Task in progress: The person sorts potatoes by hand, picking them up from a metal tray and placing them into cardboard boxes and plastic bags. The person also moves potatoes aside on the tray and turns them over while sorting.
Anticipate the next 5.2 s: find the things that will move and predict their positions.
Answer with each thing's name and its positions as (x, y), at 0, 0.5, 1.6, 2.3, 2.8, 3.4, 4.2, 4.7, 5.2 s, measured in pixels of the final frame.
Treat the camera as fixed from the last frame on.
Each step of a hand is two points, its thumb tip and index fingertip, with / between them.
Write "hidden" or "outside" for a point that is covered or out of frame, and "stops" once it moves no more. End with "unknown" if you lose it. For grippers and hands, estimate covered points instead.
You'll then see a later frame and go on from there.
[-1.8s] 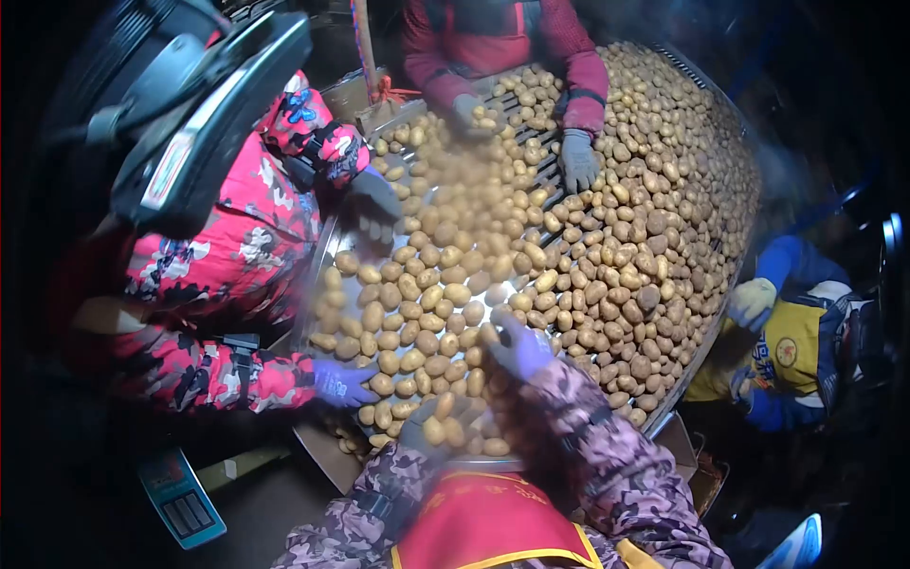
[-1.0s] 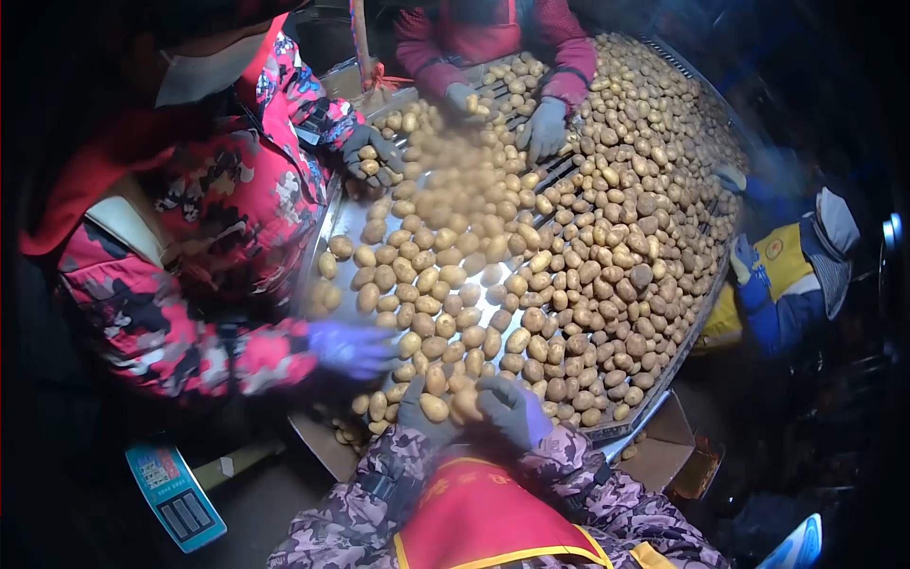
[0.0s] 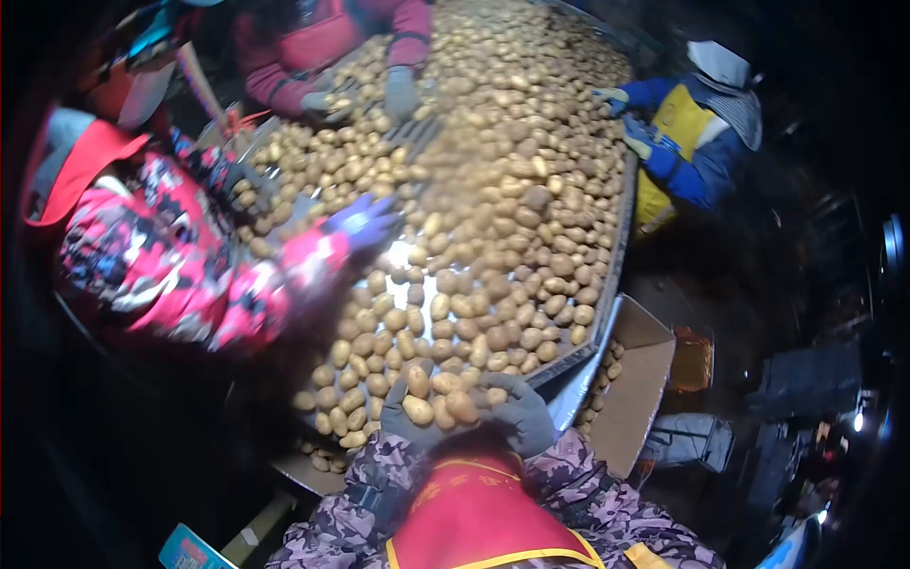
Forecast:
handful of large potatoes: (439, 398) (572, 429) (622, 416) (628, 414) (633, 413) (615, 412) (632, 416) (647, 419) (654, 418)
left hand: (410, 382)/(428, 363) (565, 400)/(593, 416) (621, 389)/(638, 399) (644, 429)/(653, 403) (574, 389)/(570, 366) (584, 408)/(579, 384) (581, 406)/(578, 381) (555, 399)/(569, 370) (567, 382)/(586, 351)
right hand: (488, 418)/(477, 404) (617, 448)/(604, 446) (634, 420)/(631, 409) (631, 405)/(615, 387) (643, 400)/(646, 390) (632, 410)/(633, 388) (654, 405)/(633, 390) (647, 430)/(658, 412) (670, 410)/(664, 390)

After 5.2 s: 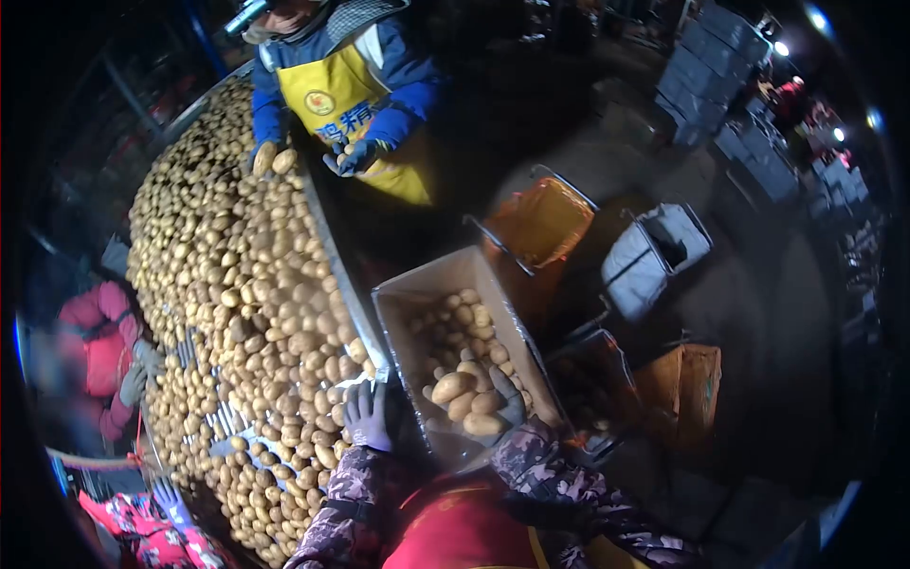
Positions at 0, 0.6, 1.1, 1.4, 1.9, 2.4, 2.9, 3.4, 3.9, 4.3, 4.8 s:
handful of large potatoes: (468, 400) (546, 373) (576, 349) (572, 347) (492, 388) (478, 384) (459, 382) (453, 397) (434, 444) (393, 461) (411, 449)
left hand: (398, 415)/(379, 382) (393, 412)/(379, 384) (394, 412)/(379, 383) (394, 412)/(380, 384) (393, 412)/(380, 383) (395, 413)/(381, 383) (392, 407)/(381, 382) (394, 406)/(380, 382) (386, 453)/(381, 430) (368, 463)/(362, 444) (353, 458)/(349, 435)
right hand: (483, 371)/(455, 360) (546, 382)/(549, 383) (604, 356)/(596, 323) (582, 359)/(590, 318) (507, 382)/(490, 369) (494, 370)/(476, 356) (469, 359)/(452, 346) (460, 376)/(441, 367) (440, 424)/(415, 417) (411, 438)/(383, 434) (428, 430)/(398, 424)

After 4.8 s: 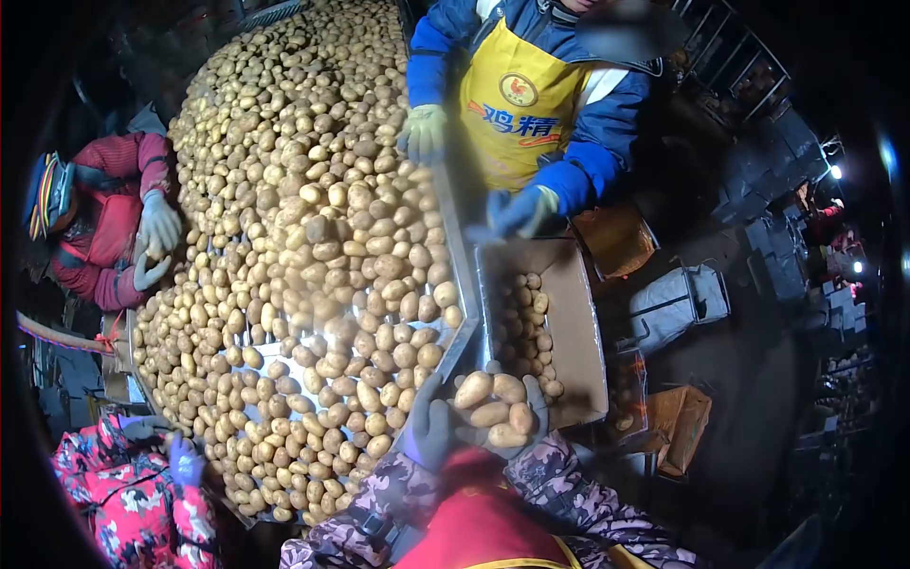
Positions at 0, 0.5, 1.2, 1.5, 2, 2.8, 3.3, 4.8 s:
handful of large potatoes: (495, 407) (539, 373) (625, 418) (633, 423) (638, 418) hidden hidden hidden
left hand: (439, 405)/(433, 379) (468, 387)/(453, 363) (479, 402)/(485, 372) (474, 401)/(481, 375) (473, 391)/(481, 370) (468, 393)/(475, 370) (445, 430)/(438, 409) (345, 463)/(328, 449)
right hand: (522, 390)/(485, 378) (556, 355)/(520, 348) (636, 417)/(632, 414) (641, 426)/(641, 422) (652, 419)/(647, 410) (595, 344)/(567, 341) (504, 320)/(501, 310) (378, 397)/(358, 369)

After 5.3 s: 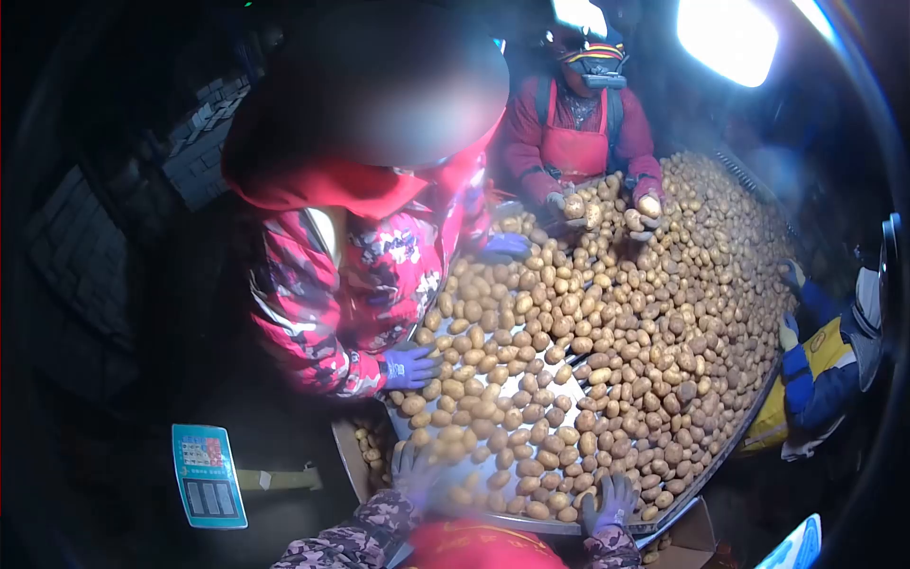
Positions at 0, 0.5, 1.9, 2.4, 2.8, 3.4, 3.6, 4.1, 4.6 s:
left hand: (442, 486)/(445, 464) (444, 484)/(444, 463) (684, 500)/(702, 488) (687, 503)/(703, 491) (692, 504)/(706, 491) (650, 559)/(667, 548) (547, 555)/(550, 540) (427, 502)/(429, 488) (469, 513)/(477, 489)
right hand: (585, 500)/(603, 479) (583, 501)/(603, 479) outside outside outside outside (671, 531)/(682, 520) (618, 492)/(634, 477) (620, 490)/(638, 474)

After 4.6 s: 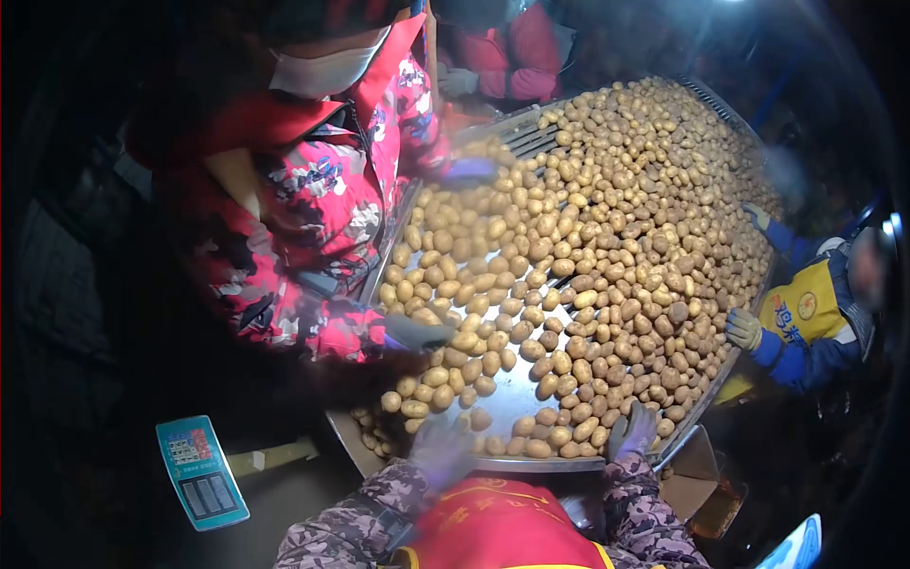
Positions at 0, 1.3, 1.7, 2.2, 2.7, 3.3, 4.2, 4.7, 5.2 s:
small oblong potato: hidden hidden hidden hidden hidden (577, 440) (625, 438) stops
left hand: (468, 463)/(473, 435) (494, 460)/(495, 432) (426, 434)/(421, 410) (446, 417)/(439, 386) (481, 402)/(488, 388) (569, 455)/(576, 421) (492, 371)/(478, 339) (492, 422)/(495, 403) (436, 382)/(435, 354)
right hand: (621, 421)/(637, 403) (621, 420)/(634, 403) (621, 421)/(634, 404) (621, 419)/(636, 402) (617, 420)/(633, 401) (570, 441)/(563, 425) (640, 421)/(621, 425) stops

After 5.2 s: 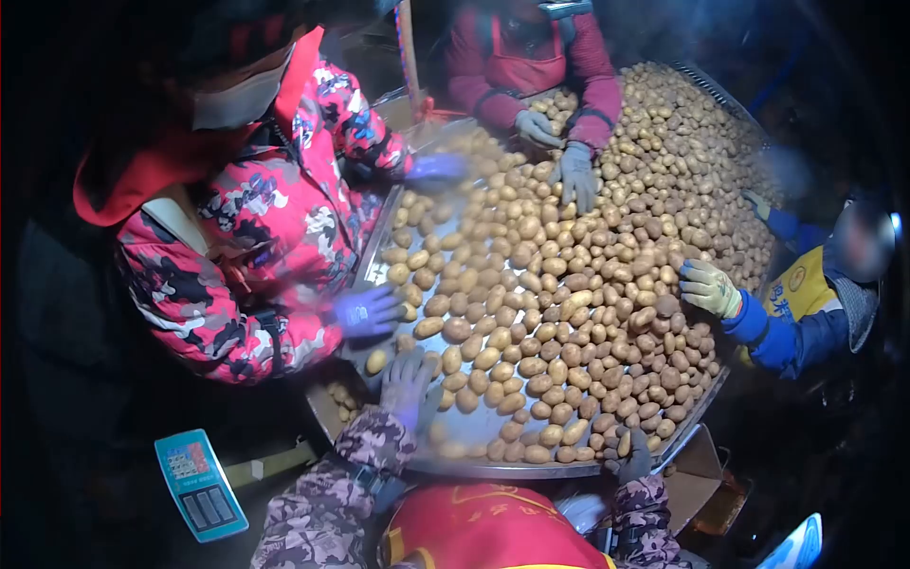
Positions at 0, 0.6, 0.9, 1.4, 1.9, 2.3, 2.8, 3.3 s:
pair of oblong potatoes: hidden hidden hidden hidden hidden (460, 393) (470, 399) (511, 414)
left hand: (429, 390)/(427, 362) (521, 462)/(537, 437) (441, 436)/(441, 411) (454, 333)/(442, 304) (455, 395)/(447, 354) (469, 405)/(456, 372) (474, 394)/(483, 375) (512, 410)/(524, 396)

